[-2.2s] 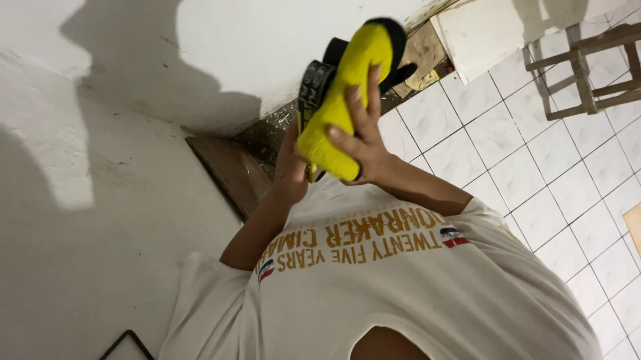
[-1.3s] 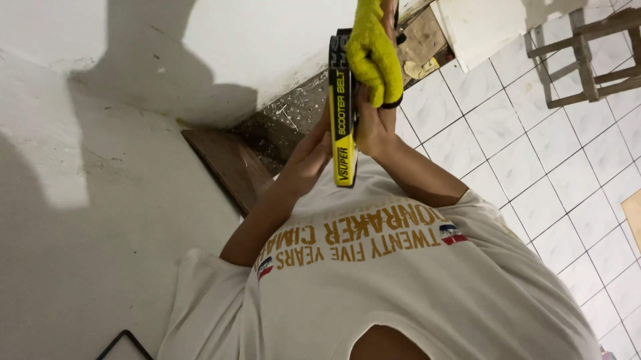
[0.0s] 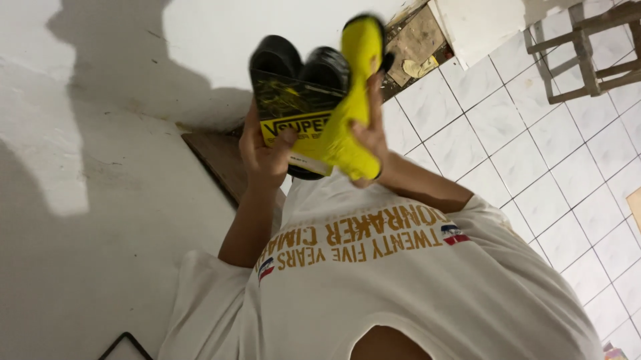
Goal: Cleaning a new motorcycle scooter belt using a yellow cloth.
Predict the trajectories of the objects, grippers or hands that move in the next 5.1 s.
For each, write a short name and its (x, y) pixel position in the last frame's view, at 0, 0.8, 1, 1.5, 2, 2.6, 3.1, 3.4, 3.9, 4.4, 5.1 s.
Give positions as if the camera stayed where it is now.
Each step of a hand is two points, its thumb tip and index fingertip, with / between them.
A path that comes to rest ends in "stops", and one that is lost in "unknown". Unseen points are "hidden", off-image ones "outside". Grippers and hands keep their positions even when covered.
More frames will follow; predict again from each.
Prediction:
scooter belt in yellow and black sleeve: (298, 112) (330, 132) (339, 138) (335, 136) (320, 126) (300, 108) (295, 111) (248, 83) (249, 89) (275, 91) (254, 89)
yellow cloth with black trim: (356, 100) (387, 88) (381, 80) (363, 80) (381, 71) (357, 63) (343, 81) (306, 115) (311, 128) (327, 102) (318, 128)
left hand: (290, 129)/(268, 89) (323, 150)/(311, 101) (330, 155)/(322, 106) (324, 146)/(313, 100) (307, 136)/(289, 94) (287, 125)/(266, 91) (291, 124)/(269, 91) (253, 114)/(239, 86) (246, 113)/(245, 89) (276, 118)/(263, 98) (236, 111)/(242, 87)
right hand: (335, 148)/(342, 128) (399, 108)/(369, 78) (396, 95)/(371, 59) (383, 112)/(355, 83) (401, 106)/(377, 74) (349, 107)/(354, 74) (329, 131)/(340, 90) (311, 132)/(317, 83) (309, 165)/(307, 114) (332, 148)/(333, 97) (316, 177)/(314, 112)

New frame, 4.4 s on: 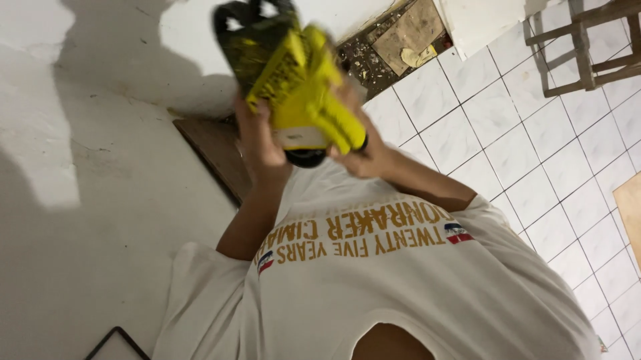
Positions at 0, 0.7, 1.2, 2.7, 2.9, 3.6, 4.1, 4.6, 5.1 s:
scooter belt in yellow and black sleeve: (275, 82) (254, 79) (312, 97) (305, 93) (251, 69) (213, 65) (252, 61) (285, 58) (291, 51)
yellow cloth with black trim: (329, 95) (320, 122) (369, 56) (362, 54) (311, 103) (294, 117) (346, 50) (331, 59) (331, 61)
left hand: (276, 111)/(263, 89) (235, 103)/(240, 77) (288, 112)/(282, 77) (279, 106)/(272, 72) (273, 108)/(230, 81) (197, 97)/(223, 72) (240, 99)/(221, 63) (307, 123)/(275, 76) (307, 129)/(287, 85)
right hand: (332, 142)/(335, 90) (316, 172)/(316, 105) (349, 126)/(346, 84) (348, 115)/(341, 77) (310, 158)/(310, 98) (299, 162)/(279, 153) (338, 89)/(339, 47) (300, 111)/(306, 75) (298, 123)/(307, 82)

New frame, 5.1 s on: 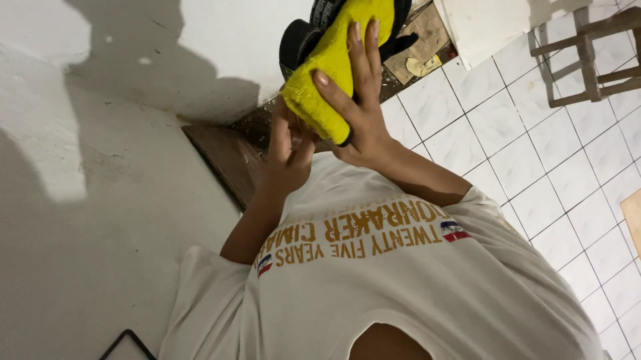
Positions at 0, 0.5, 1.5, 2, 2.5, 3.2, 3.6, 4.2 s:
scooter belt in yellow and black sleeve: (297, 55) (292, 65) (302, 70) (263, 76) (291, 76) (300, 82) (305, 82) (284, 76)
yellow cloth with black trim: (335, 65) (338, 68) (334, 85) (305, 116) (320, 103) (327, 96) (336, 90) (316, 111)
left hand: (312, 131)/(293, 89) (308, 126)/(277, 80) (318, 139)/(297, 96) (271, 132)/(273, 88) (272, 127)/(281, 87) (280, 129)/(286, 93) (291, 133)/(293, 97) (274, 127)/(283, 87)
right hand: (303, 125)/(312, 85) (307, 114)/(320, 74) (326, 143)/(330, 101) (298, 146)/(291, 137) (299, 142)/(305, 126) (309, 121)/(326, 94) (301, 134)/(335, 103) (307, 147)/(318, 97)

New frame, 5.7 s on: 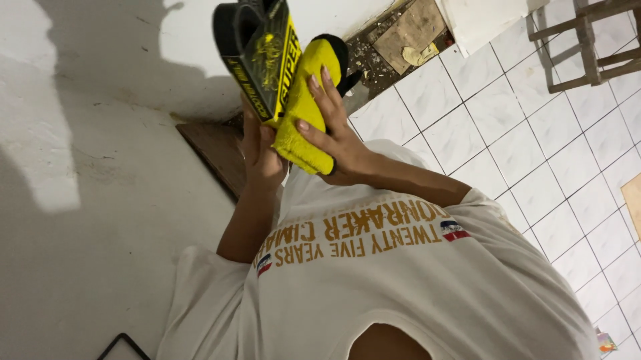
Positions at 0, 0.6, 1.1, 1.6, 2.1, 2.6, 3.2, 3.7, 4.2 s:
scooter belt in yellow and black sleeve: (265, 75) (276, 75) (307, 84) (312, 103) (324, 107) (325, 107) (244, 80) (233, 75) (319, 107)
yellow cloth with black trim: (309, 105) (311, 110) (341, 81) (347, 89) (361, 77) (365, 76) (302, 137) (342, 102) (369, 55)
left hand: (265, 127)/(259, 85) (274, 129)/(266, 86) (305, 144)/(298, 101) (307, 150)/(304, 109) (316, 150)/(316, 105) (313, 150)/(312, 107) (230, 138)/(226, 109) (205, 128)/(229, 87) (302, 148)/(307, 109)
right hand: (294, 147)/(301, 122) (296, 145)/(304, 129) (308, 143)/(341, 98) (314, 144)/(343, 96) (327, 131)/(355, 79) (323, 140)/(361, 90) (320, 177)/(288, 170) (331, 142)/(316, 120) (355, 119)/(390, 44)

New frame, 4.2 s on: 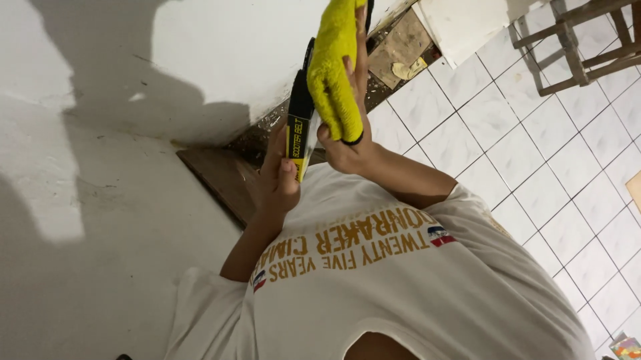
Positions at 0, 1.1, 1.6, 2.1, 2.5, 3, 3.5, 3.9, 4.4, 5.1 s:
scooter belt in yellow and black sleeve: (301, 120) (238, 89) (201, 91) (243, 99) (288, 112) (208, 93) (221, 93) (285, 109) (196, 94) (202, 89)
yellow cloth with black trim: (338, 68) (280, 125) (286, 143) (323, 92) (324, 64) (277, 133) (308, 106) (321, 69) (283, 142) (299, 122)
left hand: (287, 160)/(290, 123) (253, 145)/(254, 115) (191, 142)/(207, 107) (223, 152)/(236, 118) (280, 155)/(283, 119) (223, 154)/(220, 127) (216, 144)/(223, 114) (275, 145)/(280, 109) (191, 149)/(198, 111) (253, 149)/(194, 142)
right hand: (332, 129)/(355, 57) (280, 173)/(271, 156) (287, 184)/(274, 174) (321, 139)/(311, 107) (309, 106)/(320, 75) (287, 180)/(268, 156) (323, 138)/(293, 115) (311, 108)/(312, 80) (295, 179)/(271, 167) (310, 152)/(284, 134)

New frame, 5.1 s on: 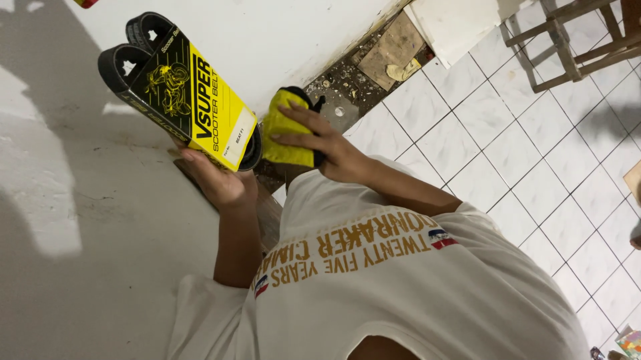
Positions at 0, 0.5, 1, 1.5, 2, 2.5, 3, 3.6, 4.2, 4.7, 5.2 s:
scooter belt in yellow and black sleeve: (190, 98) (199, 97) (220, 101) (248, 106) (264, 104) (264, 105) (265, 104) (262, 109) (272, 109) (282, 108) (277, 102)
yellow cloth with black trim: (288, 128) (294, 123) (300, 100) (283, 115) (296, 117) (297, 119) (300, 124) (289, 140) (296, 120) (302, 106) (297, 108)
left hand: (243, 156)/(184, 151) (250, 159)/(190, 149) (225, 151)/(227, 130) (247, 156)/(256, 123) (264, 155)/(270, 123) (253, 150)/(263, 120) (245, 158)/(263, 121) (255, 154)/(268, 126) (260, 158)/(271, 123) (275, 155)/(274, 127) (269, 152)/(277, 121)
right hand: (301, 157)/(274, 140) (300, 152)/(278, 130) (299, 135)/(284, 106) (271, 150)/(270, 121) (277, 154)/(286, 132) (278, 160)/(289, 134) (276, 157)/(285, 141) (277, 165)/(273, 149) (273, 160)/(288, 126) (280, 159)/(295, 114) (271, 165)/(289, 126)

